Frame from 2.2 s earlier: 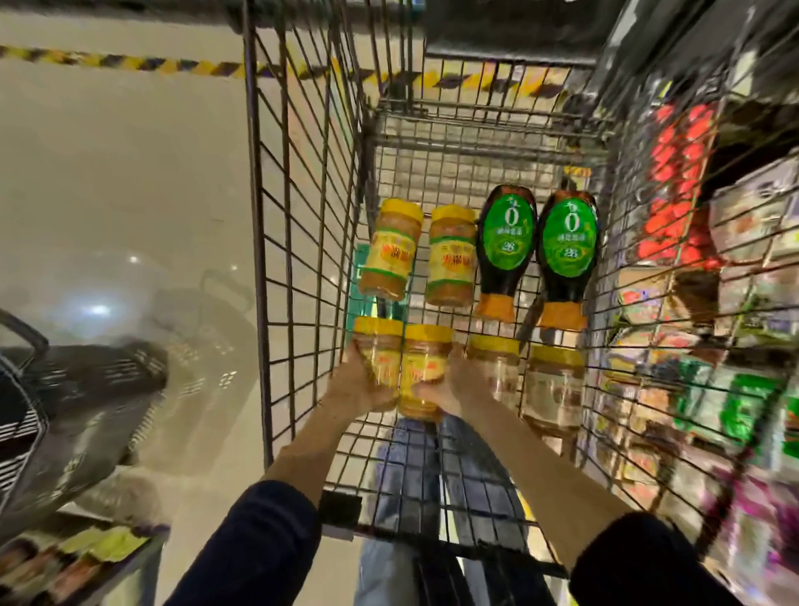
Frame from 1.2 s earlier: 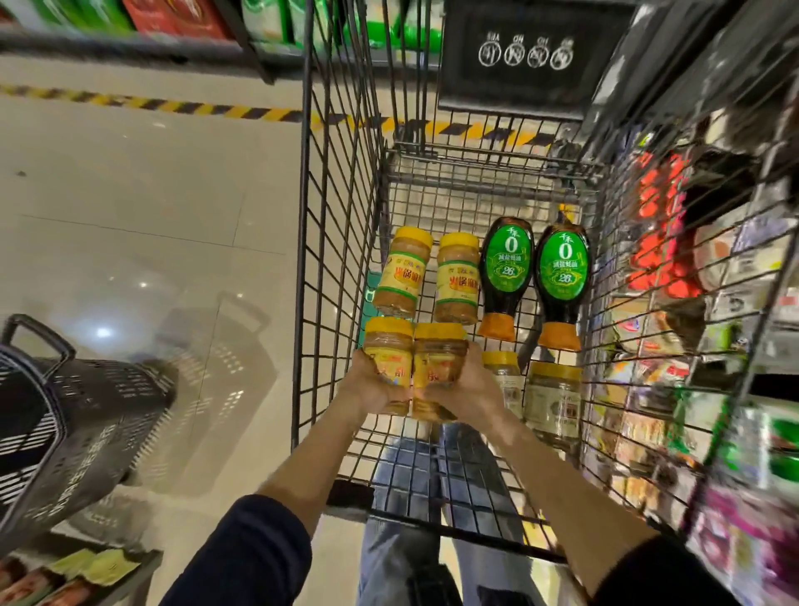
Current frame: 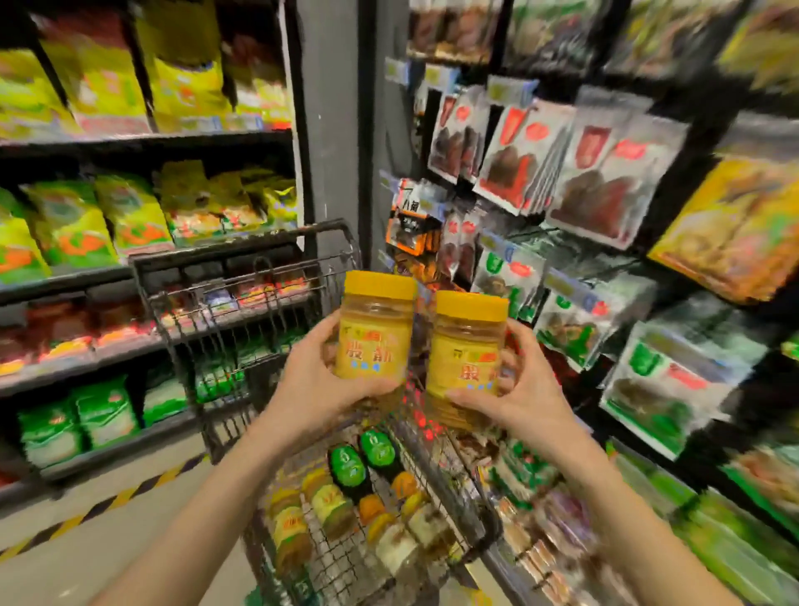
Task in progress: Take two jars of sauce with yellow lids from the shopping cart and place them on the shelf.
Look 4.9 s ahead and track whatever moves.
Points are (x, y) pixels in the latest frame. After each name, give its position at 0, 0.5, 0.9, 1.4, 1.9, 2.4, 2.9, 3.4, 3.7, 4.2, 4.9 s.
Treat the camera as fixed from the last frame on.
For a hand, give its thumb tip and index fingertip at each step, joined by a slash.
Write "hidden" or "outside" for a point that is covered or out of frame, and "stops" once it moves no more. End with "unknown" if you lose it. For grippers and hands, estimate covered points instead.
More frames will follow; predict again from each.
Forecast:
yellow-lidded sauce jar with yellow label: (375, 337) outside hidden hidden hidden hidden hidden hidden hidden hidden hidden
yellow-lidded sauce jar with yellow label: (464, 359) outside hidden hidden hidden hidden hidden hidden hidden hidden hidden
left hand: (390, 390)/(365, 315) outside unknown
right hand: (445, 397)/(482, 318) outside unknown

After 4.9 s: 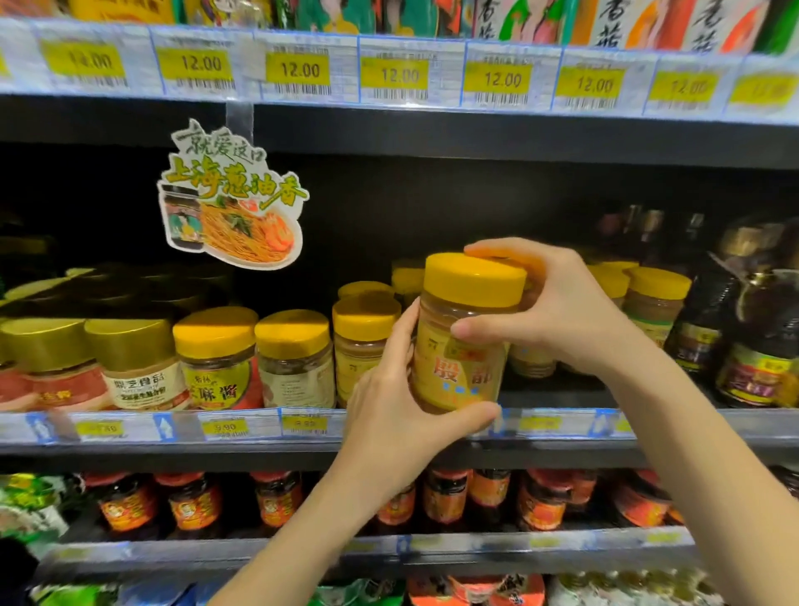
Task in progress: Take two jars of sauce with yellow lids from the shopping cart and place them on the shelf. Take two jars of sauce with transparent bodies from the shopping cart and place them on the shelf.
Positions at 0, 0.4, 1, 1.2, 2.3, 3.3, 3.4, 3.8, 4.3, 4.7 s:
yellow-lidded sauce jar with yellow label: (462, 335) (458, 317) (436, 352) (435, 352) hidden hidden hidden hidden hidden hidden
left hand: (506, 413)/(435, 293) (385, 428)/(374, 377) (349, 454)/(342, 404) (347, 454)/(342, 405) outside unknown
right hand: (454, 330)/(452, 245) (449, 308)/(450, 231) (426, 355)/(429, 286) (426, 355)/(430, 286) outside unknown

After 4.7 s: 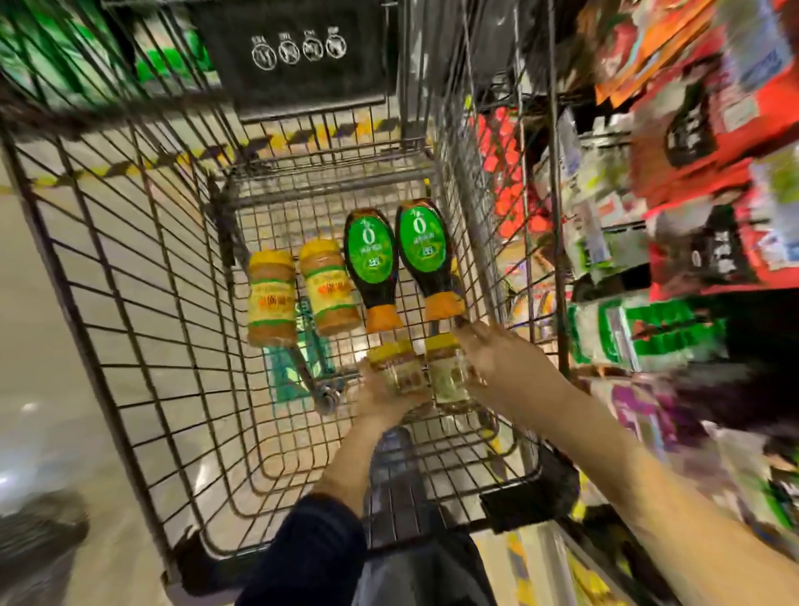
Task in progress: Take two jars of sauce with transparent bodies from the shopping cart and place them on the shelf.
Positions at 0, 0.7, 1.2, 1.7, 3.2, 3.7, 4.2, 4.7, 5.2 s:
clear sesame paste jar with cream label: (399, 375) (338, 397) (314, 407) (301, 383) hidden hidden hidden hidden hidden
clear sesame paste jar with cream label: (449, 370) (448, 371) (428, 378) (410, 374) hidden hidden hidden hidden hidden
left hand: (441, 393)/(369, 363) (366, 448)/(342, 364) (343, 445)/(312, 370) (337, 428)/(302, 346) unknown
right hand: (457, 369)/(443, 325) (461, 378)/(457, 343) (411, 408)/(437, 354) (404, 410)/(405, 360) unknown

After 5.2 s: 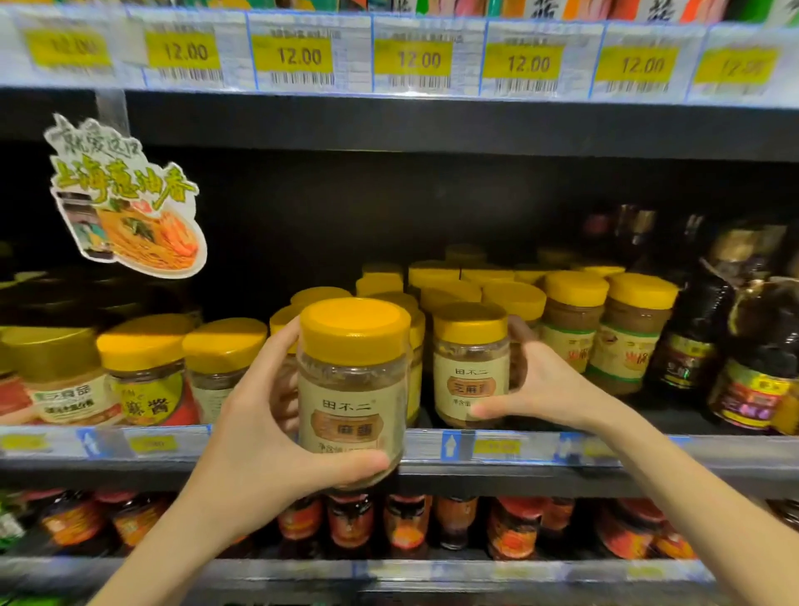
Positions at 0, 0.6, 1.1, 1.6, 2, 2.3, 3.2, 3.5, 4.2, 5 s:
clear sesame paste jar with cream label: (353, 391) (363, 405) (398, 426) (561, 416) (625, 420) (619, 404) (557, 369) (553, 375) (535, 374) hidden
clear sesame paste jar with cream label: (471, 365) (467, 375) (467, 373) (486, 379) (486, 379) (486, 379) (486, 379) (486, 379) (486, 379) hidden
left hand: (389, 485)/(343, 312) (404, 496)/(347, 331) (438, 523)/(377, 350) (607, 499)/(523, 330) (675, 491)/(583, 333) (662, 465)/(578, 321) (468, 468)/(445, 428) (467, 470)/(445, 431) (467, 474)/(443, 427) outside
right hand: (466, 410)/(472, 319) (459, 422)/(452, 349) (457, 419)/(460, 352) (617, 319)/(563, 283) (648, 416)/(569, 326) (643, 389)/(561, 326) (549, 357)/(519, 302) (544, 364)/(514, 310) (528, 372)/(517, 299) outside

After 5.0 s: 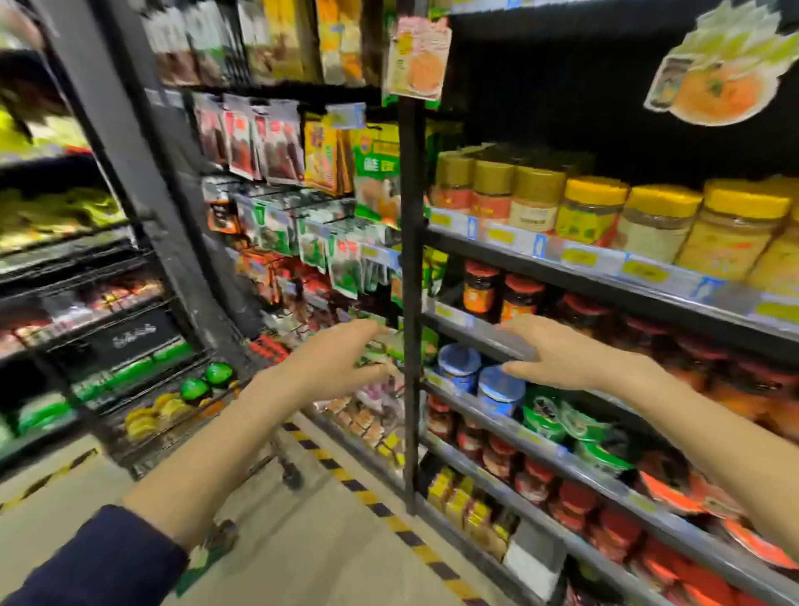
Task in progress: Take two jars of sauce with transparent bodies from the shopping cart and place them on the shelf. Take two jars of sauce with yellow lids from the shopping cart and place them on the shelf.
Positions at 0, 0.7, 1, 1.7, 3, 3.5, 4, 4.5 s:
hot pot sauce jar with green-edged yellow label: hidden (139, 432) (139, 432) (139, 432) (119, 399) (121, 405) (112, 365) (132, 293)
hot pot sauce jar with green-edged yellow label: hidden (173, 411) (173, 411) (173, 411) (172, 412) (164, 411) (152, 348) (190, 275)
left hand: (388, 367)/(385, 324) (95, 410)/(76, 396) (103, 389)/(83, 381) (139, 401)/(131, 407) (140, 385)/(133, 390) (137, 394)/(130, 399) (128, 355)/(122, 361) (150, 293)/(139, 293)
right hand: (490, 367)/(486, 321) (204, 347)/(201, 324) (188, 338)/(183, 323) (172, 373)/(174, 366) (177, 406)/(184, 405) (150, 416)/(169, 416) (145, 354)/(154, 352) (190, 293)/(191, 277)

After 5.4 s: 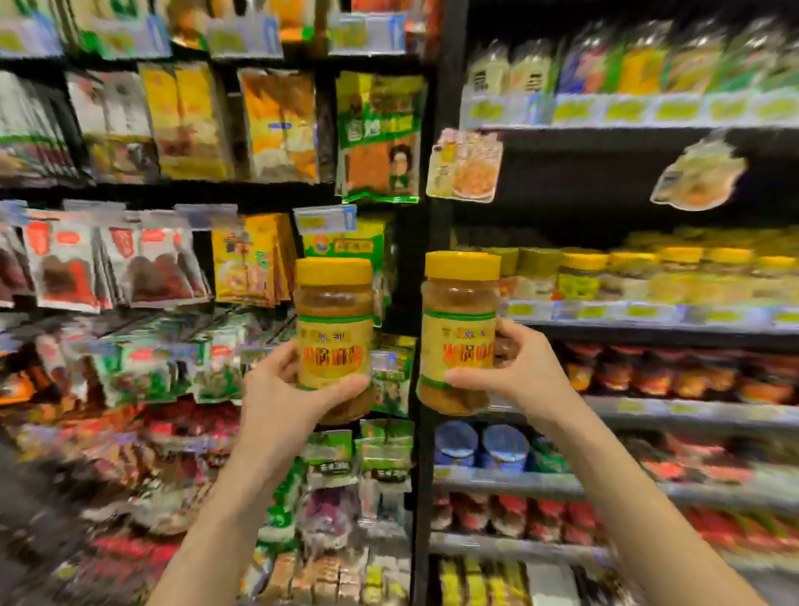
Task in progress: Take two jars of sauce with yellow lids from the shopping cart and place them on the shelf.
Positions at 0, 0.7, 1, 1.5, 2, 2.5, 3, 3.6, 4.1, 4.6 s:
hot pot sauce jar with green-edged yellow label: (335, 337) outside outside outside outside outside outside outside outside outside
hot pot sauce jar with green-edged yellow label: (458, 332) outside outside outside outside outside outside outside outside outside
left hand: (374, 386)/(342, 349) outside outside outside outside outside outside outside outside outside
right hand: (444, 383)/(458, 334) outside outside outside outside outside outside outside outside outside

